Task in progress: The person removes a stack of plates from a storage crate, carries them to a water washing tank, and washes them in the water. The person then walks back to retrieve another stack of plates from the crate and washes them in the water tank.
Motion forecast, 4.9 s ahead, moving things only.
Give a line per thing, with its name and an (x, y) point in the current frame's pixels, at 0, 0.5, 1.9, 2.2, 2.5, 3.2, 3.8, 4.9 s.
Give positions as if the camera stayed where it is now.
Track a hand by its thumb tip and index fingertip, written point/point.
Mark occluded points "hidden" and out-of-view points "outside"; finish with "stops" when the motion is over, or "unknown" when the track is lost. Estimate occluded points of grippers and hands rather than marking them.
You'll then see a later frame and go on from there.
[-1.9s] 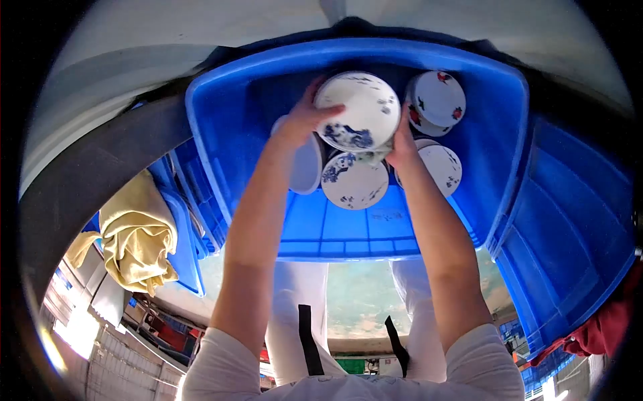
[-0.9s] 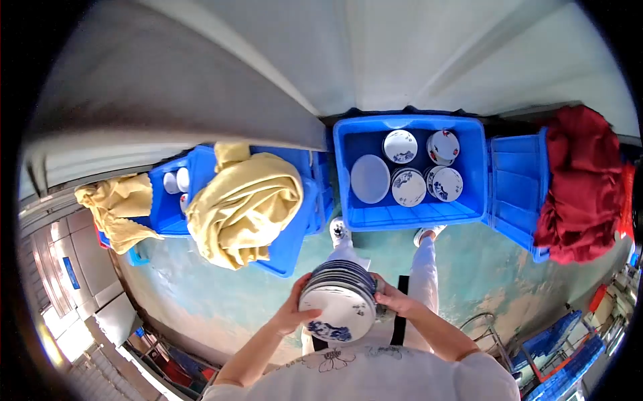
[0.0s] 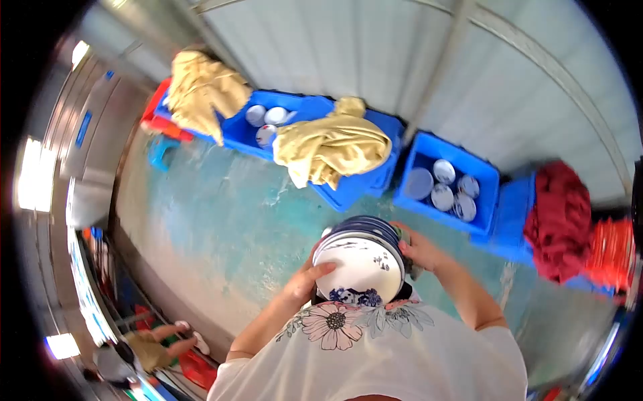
stack of blue-patterned white plates: (360, 263) (188, 255) (99, 205) (97, 199) (92, 185) (91, 158) (102, 120) (139, 53)
left hand: (334, 268)/(330, 245) (167, 270)/(171, 252) (92, 211)/(98, 214) (91, 204)/(96, 205) (88, 190)/(92, 191) (87, 161)/(91, 161) (98, 122)/(101, 123) (137, 53)/(142, 51)
right hand: (399, 246)/(387, 227) (190, 227)/(203, 219) (92, 190)/(101, 194) (94, 184)/(102, 187) (90, 173)/(96, 176) (92, 149)/(95, 150) (103, 112)/(108, 113) unknown

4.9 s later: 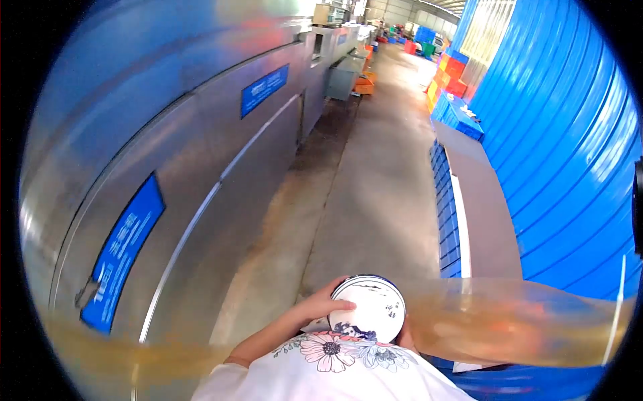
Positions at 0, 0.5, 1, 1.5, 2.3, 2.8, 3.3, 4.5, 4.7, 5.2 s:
stack of blue-patterned white plates: (368, 308) (424, 225) (423, 154) (415, 106) (422, 85) (424, 78) (422, 70) (407, 55) (405, 53) (396, 48)
left hand: (353, 306)/(348, 280) (420, 213)/(419, 209) (421, 145)/(421, 150) (410, 100)/(405, 104) (421, 78)/(417, 83) (422, 73)/(418, 77) (420, 63)/(417, 67) (406, 50)/(404, 53) (404, 49)/(402, 51) (395, 46)/(393, 48)

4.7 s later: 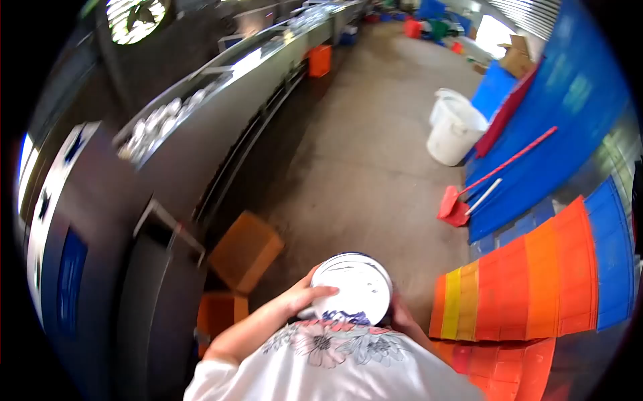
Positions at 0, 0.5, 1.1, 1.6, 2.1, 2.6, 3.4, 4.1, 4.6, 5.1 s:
stack of blue-patterned white plates: (352, 289) (328, 125) (343, 61) (326, 44) (318, 35) (305, 25) (272, 35) (263, 45) (259, 49) (261, 51)
green cloth: hidden hidden hidden hidden hidden (314, 33) (284, 39) (274, 48) (265, 51) hidden
left hand: (336, 290)/(332, 270) (315, 150)/(313, 155) (336, 72)/(334, 78) (323, 58)/(321, 64) (316, 40)/(314, 46) (304, 33)/(301, 40) (272, 44)/(274, 48) (263, 54)/(267, 56) (261, 59)/(269, 58) (263, 64)/(264, 62)
right hand: (390, 292)/(378, 287) (355, 141)/(348, 148) (359, 82)/(357, 86) (340, 53)/(337, 58) (333, 47)/(330, 50) (313, 31)/(309, 36) (279, 38)/(278, 42) (269, 48)/(270, 52) (264, 52)/(264, 51) (264, 54)/(264, 56)

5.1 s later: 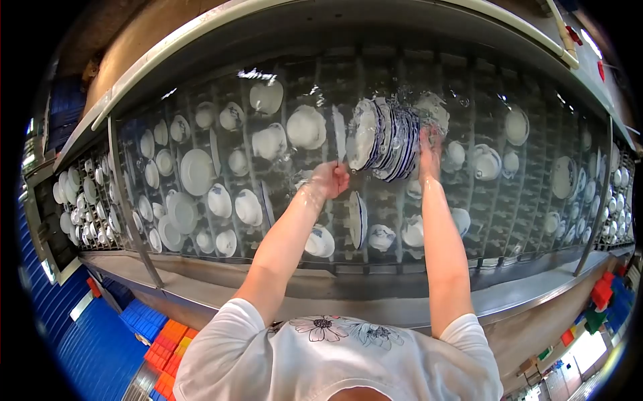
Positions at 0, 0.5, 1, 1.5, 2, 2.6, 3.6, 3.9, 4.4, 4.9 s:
stack of blue-patterned white plates: (385, 138) (387, 143) (390, 145) (393, 152) (376, 183) (376, 183) (376, 183) (376, 183) (376, 183) hidden
green cloth: hidden hidden hidden hidden (450, 192) (497, 214) (453, 216) (444, 217) (452, 209) (483, 239)
blue-patterned white plate: hidden hidden hidden hidden hidden (347, 163) (347, 163) (338, 162) (336, 172) (379, 178)
blue-patterned white plate: hidden hidden hidden hidden (341, 162) (385, 133) (396, 132) stops
blue-patterned white plate: hidden hidden hidden hidden (432, 176) (458, 195) (428, 188) (422, 188) (426, 204) (465, 230)
left hand: (337, 161)/(338, 166) (330, 162)/(339, 167) (364, 161)/(360, 131) (342, 134)/(327, 139) (342, 191)/(336, 184) (394, 168)/(390, 159) (392, 158)/(389, 136) (328, 172)/(305, 167) (319, 177)/(306, 173) (359, 181)/(369, 186)
right hand: (423, 130)/(426, 128) (425, 165)/(430, 160) (409, 166)/(430, 152) (405, 163)/(424, 154) (434, 188)/(451, 181) (494, 207)/(499, 204) (461, 181)/(463, 181) (431, 201)/(440, 198) (443, 210)/(453, 202) (478, 236)/(489, 230)

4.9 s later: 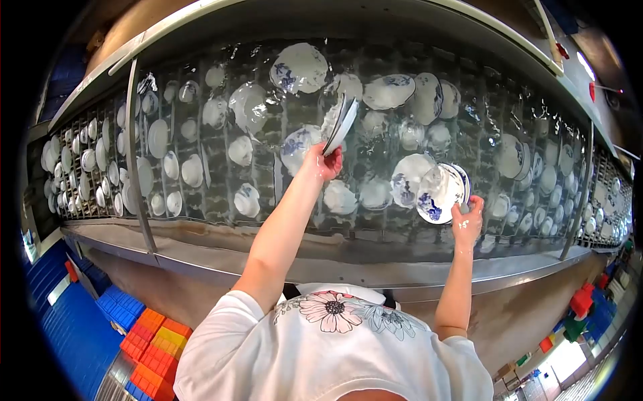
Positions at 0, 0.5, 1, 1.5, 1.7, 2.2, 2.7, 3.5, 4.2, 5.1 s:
green cloth: (464, 209) hidden hidden hidden hidden hidden (418, 205) (391, 157) (364, 114) (356, 160)
blue-patterned white plate: (301, 150) (301, 150) (301, 150) (301, 150) (301, 150) (301, 150) (285, 157) (276, 154) (262, 152) (257, 155)
blue-patterned white plate: (342, 124) (368, 162) (381, 169) (355, 162) (325, 131) (298, 110) (243, 128) stops
blue-patterned white plate: (389, 91) (389, 91) (389, 91) (389, 91) (389, 91) (389, 91) (389, 91) (389, 91) (339, 96) (304, 112)
blue-patterned white plate: (443, 193) (457, 182) (445, 176) (464, 169) (376, 157) stops
left hand: (326, 141)/(336, 145) (348, 175)/(357, 178) (366, 175)/(375, 189) (346, 182)/(352, 185) (323, 149)/(328, 149) (286, 124)/(298, 124) (300, 173)/(298, 163) (294, 175)/(293, 162) (273, 171)/(264, 159) (278, 174)/(268, 172)
right hand: (458, 205)/(471, 198) (463, 195)/(474, 192) (446, 189)/(464, 176) (467, 182)/(479, 175) (469, 165)/(477, 165) (376, 177)/(387, 163) (410, 184)/(416, 175) (381, 117)/(394, 107) (361, 102)/(369, 99) (355, 147)/(365, 146)

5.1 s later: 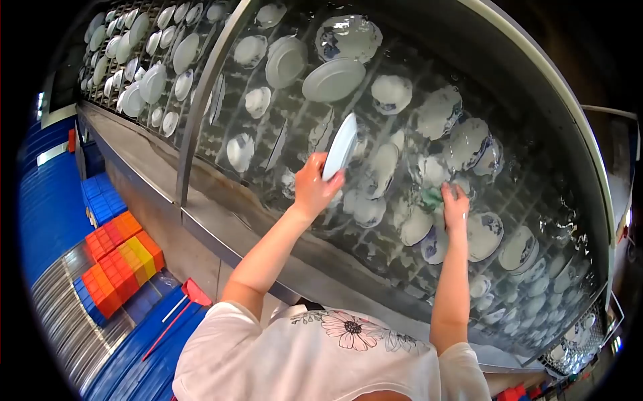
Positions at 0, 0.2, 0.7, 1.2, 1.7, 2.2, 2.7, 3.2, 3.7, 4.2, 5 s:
green cloth: (434, 196) (423, 208) (407, 212) (406, 212) (438, 259) (482, 194) (456, 200) (425, 206) hidden hidden hidden
blue-patterned white plate: (349, 40) (349, 40) (332, 35) (296, 26) (405, 212) (418, 215) (419, 211) (414, 225) (404, 252) (396, 236) (371, 228)
blue-patterned white plate: hidden hidden hidden hidden (417, 222) (488, 169) (463, 155) (454, 156) (444, 156) (432, 157) (432, 157)
blue-patterned white plate: (341, 146) (358, 116) hidden hidden hidden hidden hidden hidden hidden hidden hidden
left hand: (342, 170)/(329, 160) (356, 132)/(348, 124) (317, 40)/(309, 38) (287, 39)/(287, 38) (402, 210)/(397, 202) (398, 212)/(394, 205) (404, 221)/(401, 208) (402, 241)/(403, 223) (388, 261)/(391, 246) (314, 259)/(312, 244) (286, 309)/(282, 301)
right hand: (444, 184)/(450, 184) (434, 193)/(441, 193) (423, 200)/(425, 203) (420, 203)/(421, 204) (443, 222)/(437, 221) (491, 184)/(503, 183) (461, 170)/(477, 164) (418, 209)/(425, 207) (435, 258)/(436, 251) (405, 244)/(412, 242) (383, 253)/(392, 246)

